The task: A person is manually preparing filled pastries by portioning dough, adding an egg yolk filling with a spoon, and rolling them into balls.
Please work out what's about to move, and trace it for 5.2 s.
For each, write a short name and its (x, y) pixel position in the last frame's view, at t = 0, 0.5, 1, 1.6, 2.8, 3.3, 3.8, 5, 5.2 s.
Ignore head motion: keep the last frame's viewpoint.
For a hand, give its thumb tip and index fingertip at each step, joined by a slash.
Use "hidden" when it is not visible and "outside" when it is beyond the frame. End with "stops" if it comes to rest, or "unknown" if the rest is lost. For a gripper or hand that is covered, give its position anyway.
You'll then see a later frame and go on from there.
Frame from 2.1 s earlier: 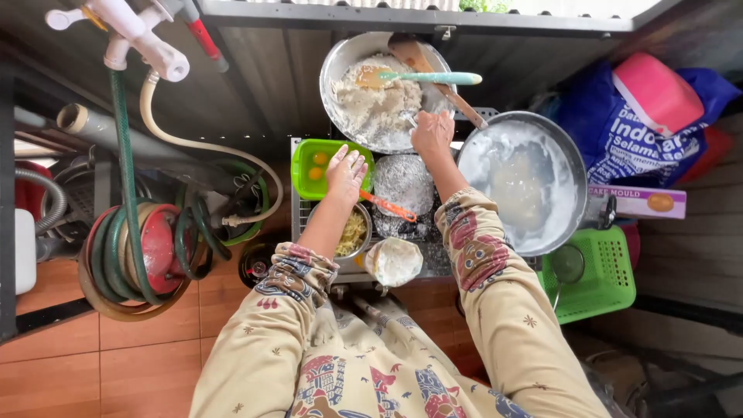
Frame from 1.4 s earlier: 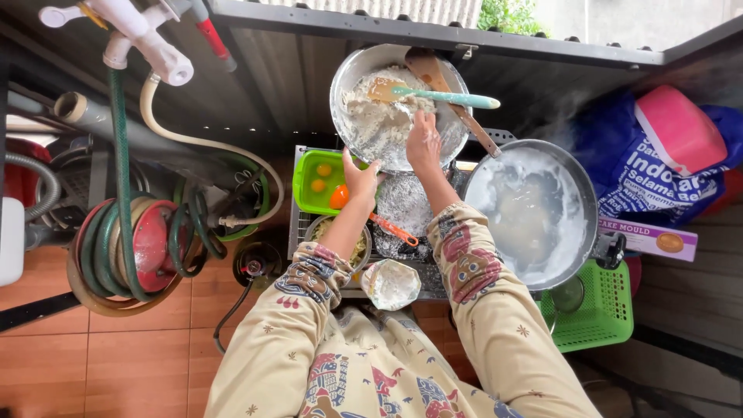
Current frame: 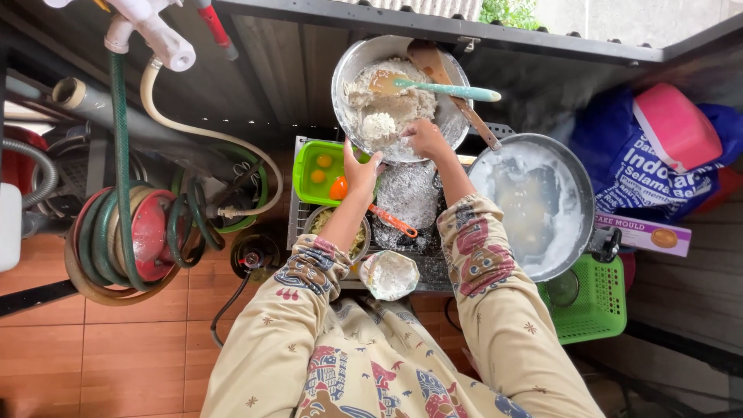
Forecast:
metal spoon: (401, 137) (430, 169) (426, 206) (423, 207) (439, 219) (436, 216) (431, 219) stops
portion of dough: (378, 127) (411, 149) (413, 191) (407, 194) stops
left hand: (376, 153)/(343, 138) (367, 181)/(335, 163) (343, 205)/(325, 188) (343, 211)/(327, 194) (356, 209)/(345, 193) (355, 207)/(344, 191) (351, 203)/(341, 188) (354, 206)/(344, 190) (357, 208)/(346, 192)
right hand: (407, 142)/(397, 139) (439, 178)/(436, 170) (432, 213)/(432, 208) (432, 219)/(429, 213) (447, 230)/(448, 226) (445, 229)/(445, 227) (443, 236)/(441, 232) (437, 236)/(437, 231) (444, 230)/(442, 226)

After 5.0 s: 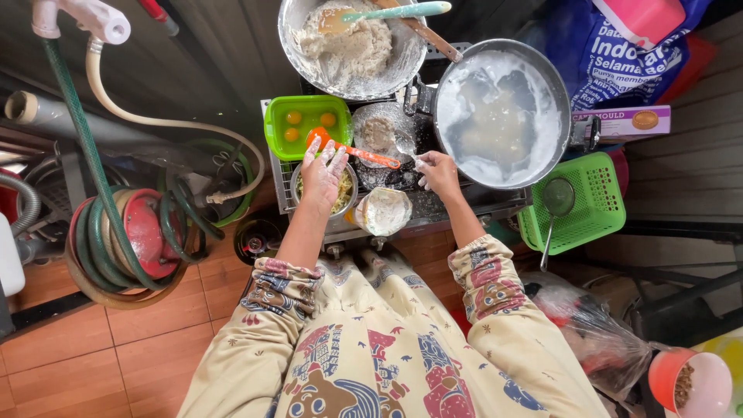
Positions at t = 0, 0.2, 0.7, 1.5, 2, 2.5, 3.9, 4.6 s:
metal spoon: (410, 152) (409, 148) (410, 154) (413, 129) (391, 64) (380, 58) (391, 70) (391, 70)
left hand: (328, 151)/(315, 140) (332, 152)/(318, 141) (376, 151)/(377, 148) (372, 125)/(394, 107) (358, 94)/(357, 78) (319, 126)/(316, 112) (300, 158)/(298, 156) (300, 154)/(301, 149)
right hand: (417, 164)/(416, 160) (423, 157)/(420, 154) (421, 165)/(422, 165) (422, 142)/(421, 141) (416, 77)/(406, 76) (398, 63)/(392, 62) (381, 207)/(378, 209) (402, 146)/(402, 135)

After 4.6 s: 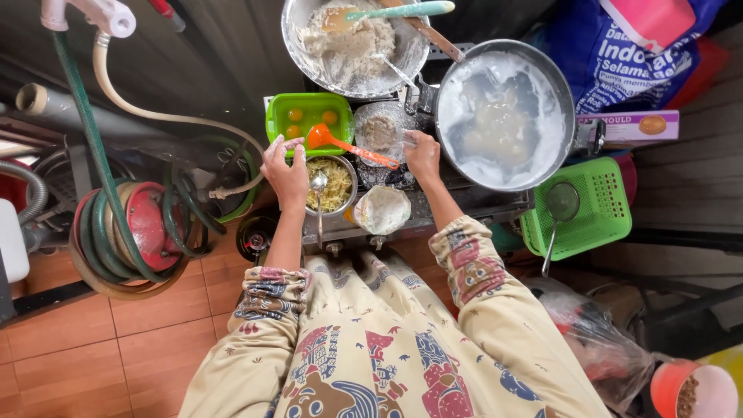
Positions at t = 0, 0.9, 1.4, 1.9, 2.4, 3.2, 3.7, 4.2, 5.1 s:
right hand: (404, 144)/(404, 133) (398, 138)/(404, 130) (401, 55)/(399, 30) (391, 178)/(386, 173) (378, 205)/(378, 207) (384, 131)/(382, 121) (378, 147)/(372, 130) (387, 134)/(369, 117) (381, 156)/(367, 136)

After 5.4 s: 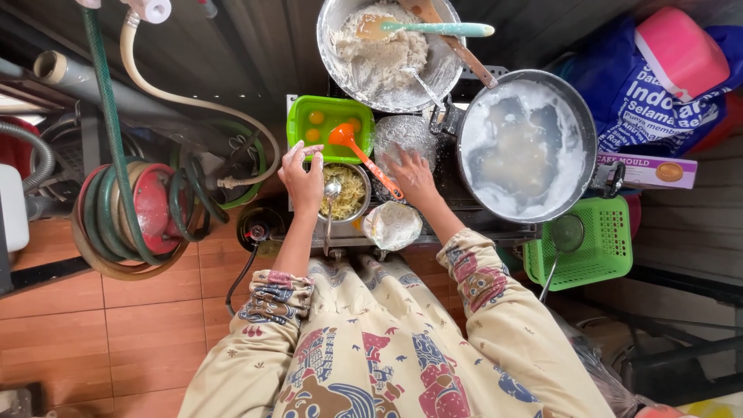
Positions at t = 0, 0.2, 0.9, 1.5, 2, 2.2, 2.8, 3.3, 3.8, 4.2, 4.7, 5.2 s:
portion of dough: (401, 156) (402, 159) (399, 150) (397, 147) (417, 143) (403, 147) (402, 160) (405, 157) (424, 147) (408, 154) (410, 161) (425, 158)
left hand: (319, 156)/(321, 150) (319, 156)/(321, 150) (320, 160)/(321, 154) (324, 159)/(326, 152) (375, 122)/(383, 125) (392, 126)/(410, 122) (397, 128)/(418, 132) (399, 131)/(423, 142) (393, 130)/(421, 148) (393, 126)/(409, 127) (385, 132)/(407, 137) (391, 122)/(398, 118)
right hand: (393, 180)/(382, 155) (402, 173)/(391, 154) (394, 167)/(385, 143) (396, 157)/(381, 138) (448, 131)/(425, 127) (443, 137)/(437, 120) (390, 155)/(387, 145) (405, 142)/(401, 145) (445, 123)/(433, 117) (416, 132)/(429, 103) (439, 134)/(426, 132) (439, 135)/(425, 135)

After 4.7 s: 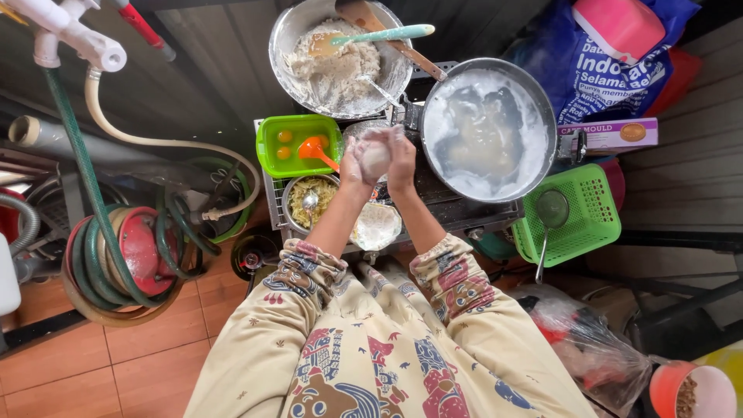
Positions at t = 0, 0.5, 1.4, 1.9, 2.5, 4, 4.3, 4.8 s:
portion of dough: (375, 159) (388, 153) (387, 161) (380, 163) (384, 162) (385, 153) (352, 159) (342, 169)
left hand: (351, 138)/(373, 139) (352, 126)/(360, 122) (351, 125)/(360, 117) (347, 127)/(355, 119) (345, 127)/(354, 121) (346, 133)/(353, 126) (338, 131)/(350, 125) (342, 158)/(346, 130)
right hand: (400, 131)/(388, 131) (401, 131)/(388, 134) (391, 140)/(379, 144) (392, 140)/(373, 149) (392, 139)/(376, 146) (406, 129)/(379, 137) (393, 126)/(389, 124) (381, 170)/(380, 153)

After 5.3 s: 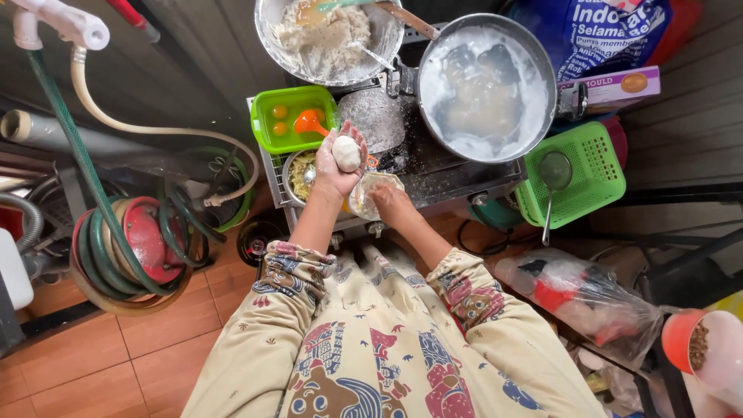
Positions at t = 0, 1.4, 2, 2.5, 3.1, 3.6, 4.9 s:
portion of dough: (346, 152) (364, 123) (359, 119) (362, 115) (374, 108) (364, 118) (367, 115)
left hand: (334, 130)/(347, 122) (354, 100)/(368, 103) (351, 95)/(354, 114) (357, 87)/(369, 99) (358, 84)/(367, 97) (360, 99)/(371, 108) (364, 101)/(366, 111)
right hand: (375, 202)/(374, 200) (375, 131)/(362, 112) (372, 123)/(361, 109) (372, 123)/(362, 103) (386, 107)/(371, 84) (380, 122)/(365, 107) (378, 120)/(359, 93)

